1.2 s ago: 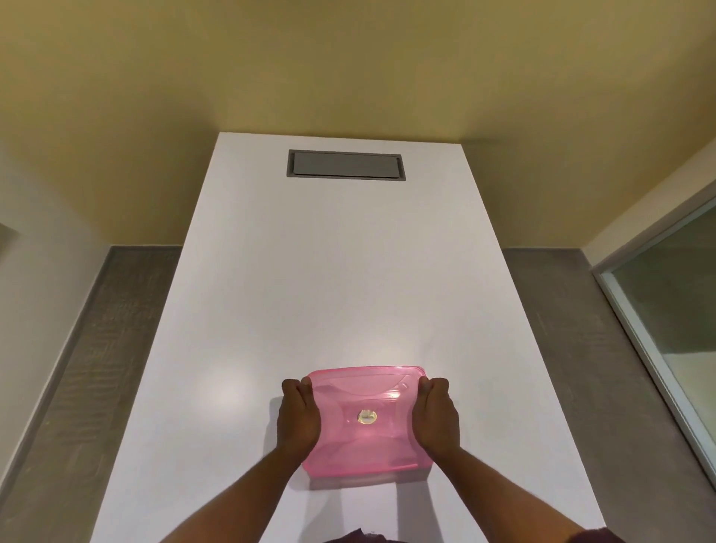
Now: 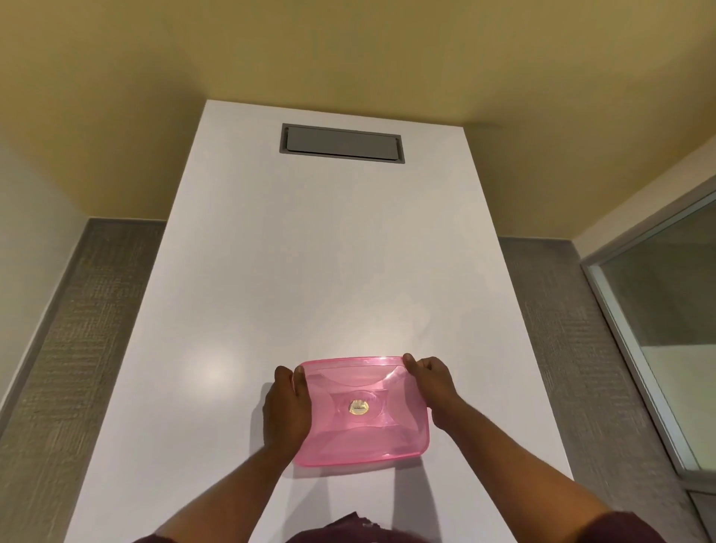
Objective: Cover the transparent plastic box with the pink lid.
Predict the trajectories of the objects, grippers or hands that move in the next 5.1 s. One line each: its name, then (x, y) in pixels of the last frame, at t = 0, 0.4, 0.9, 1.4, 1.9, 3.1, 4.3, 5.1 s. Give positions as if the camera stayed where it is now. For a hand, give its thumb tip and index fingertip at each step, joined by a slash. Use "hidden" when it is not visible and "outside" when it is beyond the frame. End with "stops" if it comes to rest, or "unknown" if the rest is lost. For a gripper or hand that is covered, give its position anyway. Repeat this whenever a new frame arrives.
left hand: (296, 370)/(294, 388) (298, 370)/(297, 376) (314, 354)/(293, 378) (313, 357)/(292, 375) (315, 454)/(281, 462) (315, 466)/(320, 363) (318, 469)/(289, 391) (307, 420)/(306, 404)
right hand: (406, 357)/(424, 374) (406, 354)/(416, 370) (377, 353)/(411, 364) (384, 354)/(407, 365) (405, 448)/(426, 454) (375, 469)/(363, 364) (367, 469)/(419, 378) (394, 413)/(406, 405)

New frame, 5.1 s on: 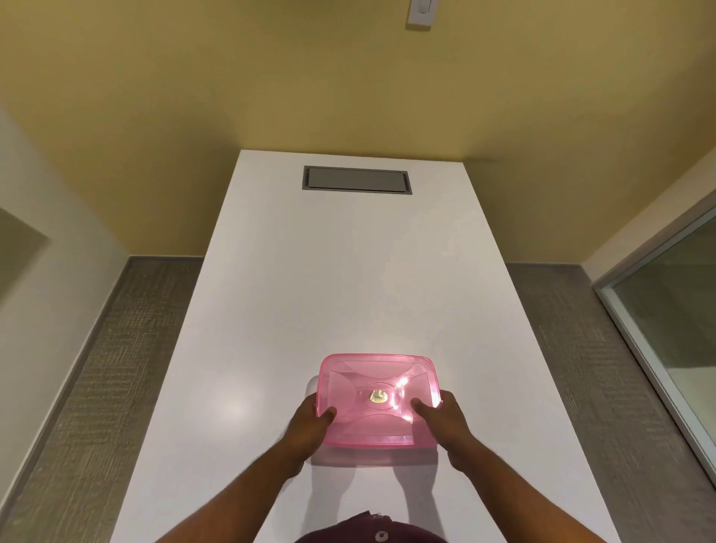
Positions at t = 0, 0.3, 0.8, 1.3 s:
pink plastic lid: (378, 399) (375, 390) (369, 353) (367, 351)
transparent plastic box: (377, 409) (375, 401) (368, 365) (367, 363)
left hand: (334, 407)/(332, 395) (330, 398)/(330, 388) (324, 361)/(322, 354) (327, 349)/(303, 336)
right hand: (412, 402)/(423, 399) (412, 394)/(421, 390) (402, 356)/(410, 354) (399, 350)/(427, 341)

